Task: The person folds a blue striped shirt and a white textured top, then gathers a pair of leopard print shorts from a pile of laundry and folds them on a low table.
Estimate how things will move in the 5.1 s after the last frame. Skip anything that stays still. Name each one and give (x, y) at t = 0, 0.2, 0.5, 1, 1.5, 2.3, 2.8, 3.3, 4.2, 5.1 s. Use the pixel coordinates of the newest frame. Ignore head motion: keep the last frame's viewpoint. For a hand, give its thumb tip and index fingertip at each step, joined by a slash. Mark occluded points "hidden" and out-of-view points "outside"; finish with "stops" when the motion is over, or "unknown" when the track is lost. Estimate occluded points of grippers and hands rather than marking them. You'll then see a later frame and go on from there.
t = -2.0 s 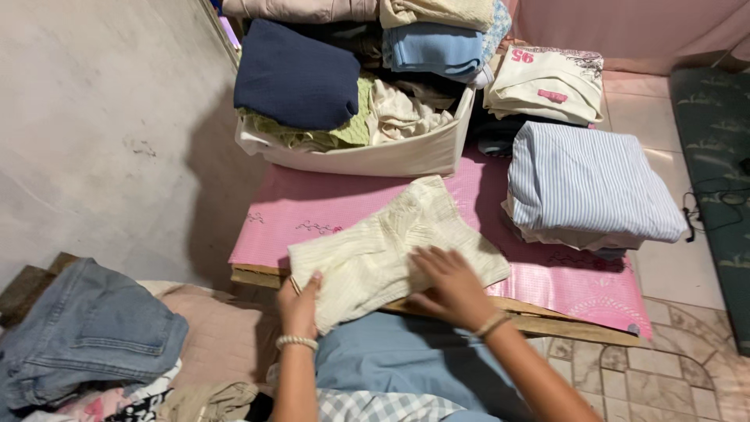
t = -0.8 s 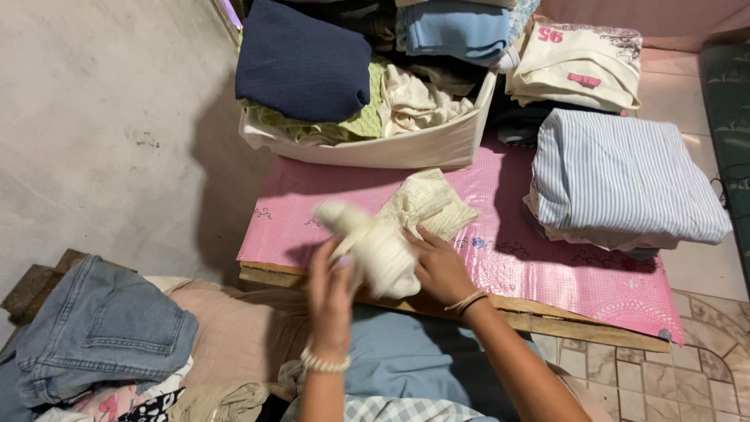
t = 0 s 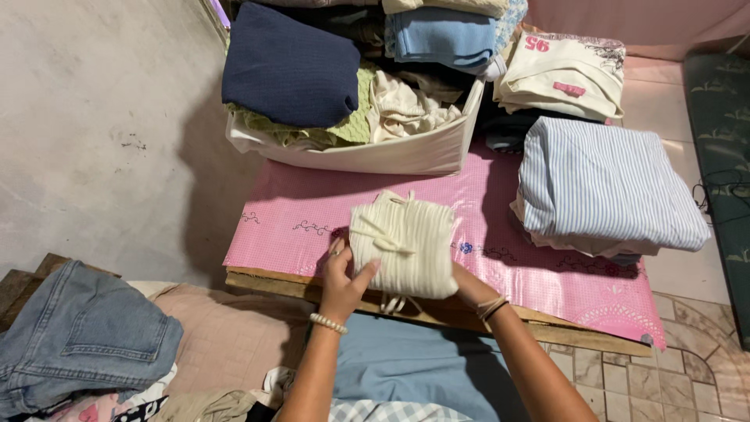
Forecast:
cream textured top with ties: (403, 246) (406, 235) (408, 243) (401, 242) (407, 261) (428, 269) (669, 188) (643, 171) (615, 173) hidden
left hand: (376, 263)/(371, 254) (376, 230)/(375, 239) (380, 237)/(375, 246) (384, 241)/(358, 236) (402, 230)/(369, 245) (401, 239)/(414, 235) (577, 161)/(571, 163) (572, 174)/(567, 175) (423, 210)/(419, 202) outside
right hand: (431, 264)/(425, 254) (441, 241)/(434, 243) (454, 234)/(476, 218) (414, 246)/(416, 220) (423, 250)/(415, 228) (462, 245)/(441, 250) (668, 176)/(642, 176) (654, 175)/(676, 168) (593, 161)/(593, 141) (168, 320)/(152, 301)

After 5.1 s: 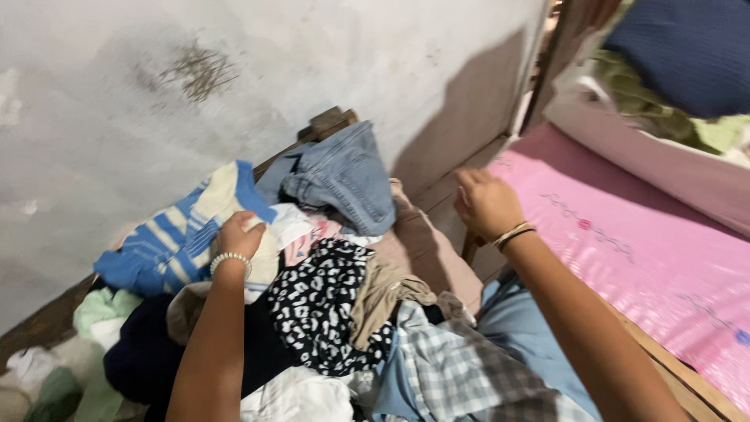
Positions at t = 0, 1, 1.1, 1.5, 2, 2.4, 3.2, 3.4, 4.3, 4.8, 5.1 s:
black and white leopard print garment: (322, 305) (322, 305) (322, 305) (354, 276) (439, 266) (444, 278) (441, 273) (447, 274) (588, 226) outside outside
blue and cream striped sweater: (187, 240) (272, 222) (273, 210) (321, 131) outside outside outside stops
left hand: (264, 227)/(249, 214) (284, 205)/(288, 191) (290, 185)/(298, 168) (474, 74)/(469, 67) outside (500, 207)/(491, 196) (435, 236)/(429, 228) (438, 233)/(433, 230) (503, 238)/(497, 204) (584, 53)/(601, 61) outside
right hand: (457, 196)/(457, 176) (289, 262)/(297, 194) (294, 239)/(301, 182) (419, 144)/(398, 132) outside outside (654, 313)/(645, 296) (655, 306)/(650, 294) (710, 192)/(694, 168) outside outside/(730, 263)

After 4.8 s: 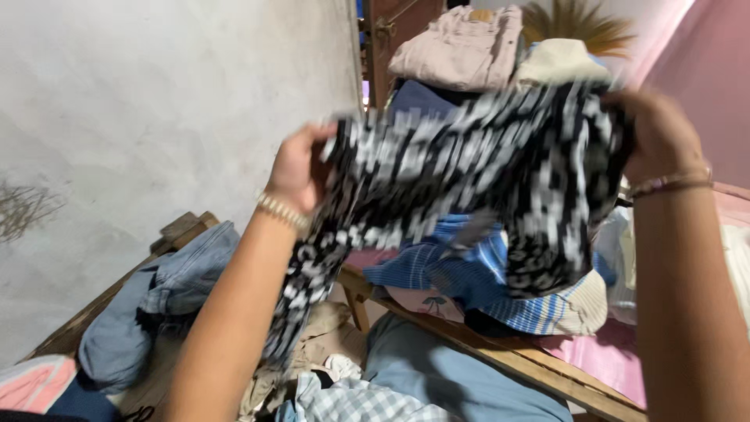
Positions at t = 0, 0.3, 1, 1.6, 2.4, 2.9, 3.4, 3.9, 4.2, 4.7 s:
black and white leopard print garment: (457, 170) (487, 170) (259, 175) (142, 173) (190, 149) (154, 163) (231, 234) (266, 238) (257, 232) (223, 137)
left hand: (328, 122)/(343, 124) (431, 35)/(457, 42) (36, 82)/(62, 91) outside outside outside (243, 164)/(193, 113) (257, 163)/(247, 130) (215, 152)/(214, 136) (101, 22)/(113, 48)
right hand: (601, 90)/(589, 88) (497, 195)/(487, 226) (376, 68)/(366, 75) (273, 20)/(275, 27) (327, 10)/(347, 22) (312, 52)/(325, 56) (233, 147)/(240, 153) (303, 180)/(287, 143) (319, 184)/(311, 163) (248, 14)/outside

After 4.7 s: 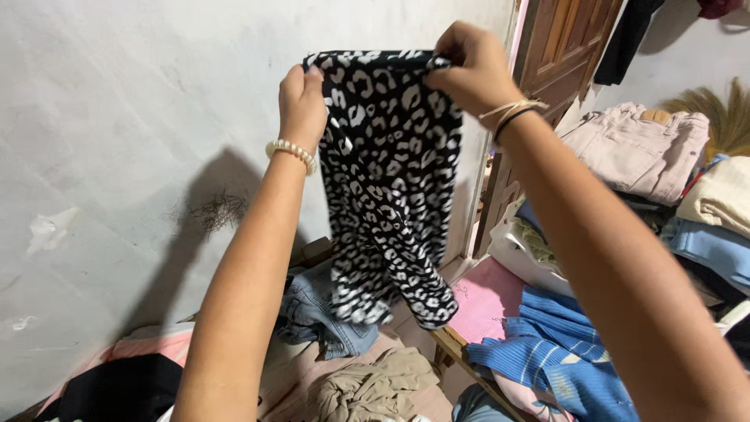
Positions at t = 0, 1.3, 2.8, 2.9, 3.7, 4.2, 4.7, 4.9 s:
black and white leopard print garment: (387, 182) (565, 196) (723, 395) (705, 393) (579, 346) (602, 363) (629, 369) (638, 380)
left hand: (317, 69)/(317, 89) (445, 291)/(439, 277) (546, 316)/(545, 294) (655, 379)/(658, 354) (658, 418)/(653, 403) outside/(697, 417) outside outside
right hand: (435, 80)/(439, 59) outside outside outside (610, 324)/(607, 293) (706, 413)/(689, 405) outside/(734, 420) outside

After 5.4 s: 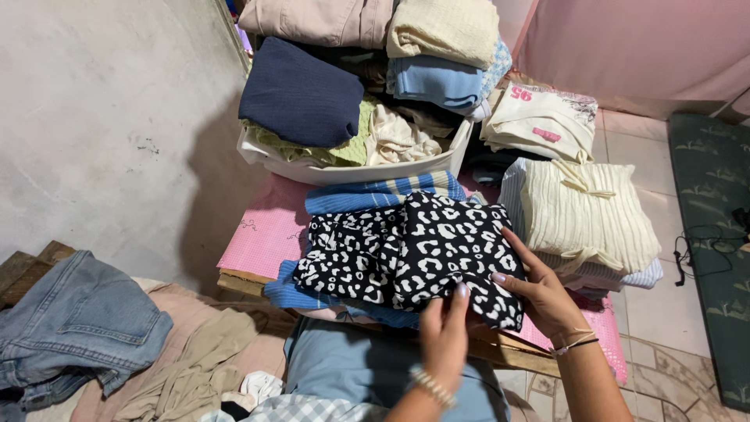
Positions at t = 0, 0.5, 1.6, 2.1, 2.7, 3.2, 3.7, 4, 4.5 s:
black and white leopard print garment: (416, 256) (417, 255) (418, 255) (422, 254) (416, 253) (394, 254) (345, 266) (415, 261) (423, 265)
left hand: (457, 290)/(451, 296) (420, 248)/(414, 256) (464, 297)/(457, 263) (493, 330)/(490, 313) (502, 288)/(495, 282) (438, 303)/(412, 257) (328, 282)/(343, 270) (388, 289)/(402, 277) (383, 251)/(374, 249)
right hand: (496, 281)/(502, 230) (496, 270)/(502, 227) (492, 281)/(494, 238) (506, 293)/(506, 239) (507, 303)/(507, 241) (426, 302)/(428, 223) (394, 264)/(394, 256) (453, 255)/(465, 225) (485, 263)/(481, 259)

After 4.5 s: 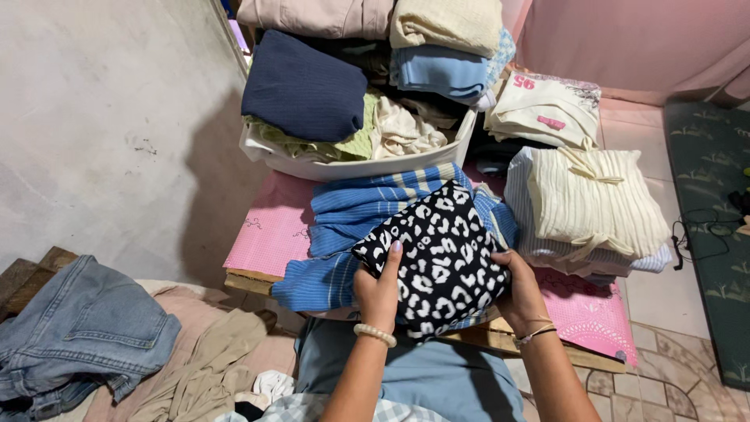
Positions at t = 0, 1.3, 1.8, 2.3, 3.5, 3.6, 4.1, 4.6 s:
black and white leopard print garment: (436, 260) (570, 195) (570, 215) (591, 192) (571, 200) (567, 199) (588, 202) (588, 202)
blue and cream striped sweater: (357, 223) (357, 223) (357, 223) (357, 223) (357, 223) (357, 223) (399, 261) (389, 268)
left hand: (397, 247)/(386, 246) (496, 158)/(485, 142) (539, 180)/(511, 172) (586, 172)/(582, 151) (562, 189)/(542, 164) (547, 203)/(526, 178) (415, 208)/(416, 199) (314, 233)/(310, 236)
right hand: (498, 257)/(492, 254) (619, 181)/(607, 164) (618, 220)/(625, 221) (602, 205)/(604, 164) (581, 190)/(610, 174) (586, 196)/(610, 181) (544, 192)/(554, 153) (447, 233)/(468, 217)

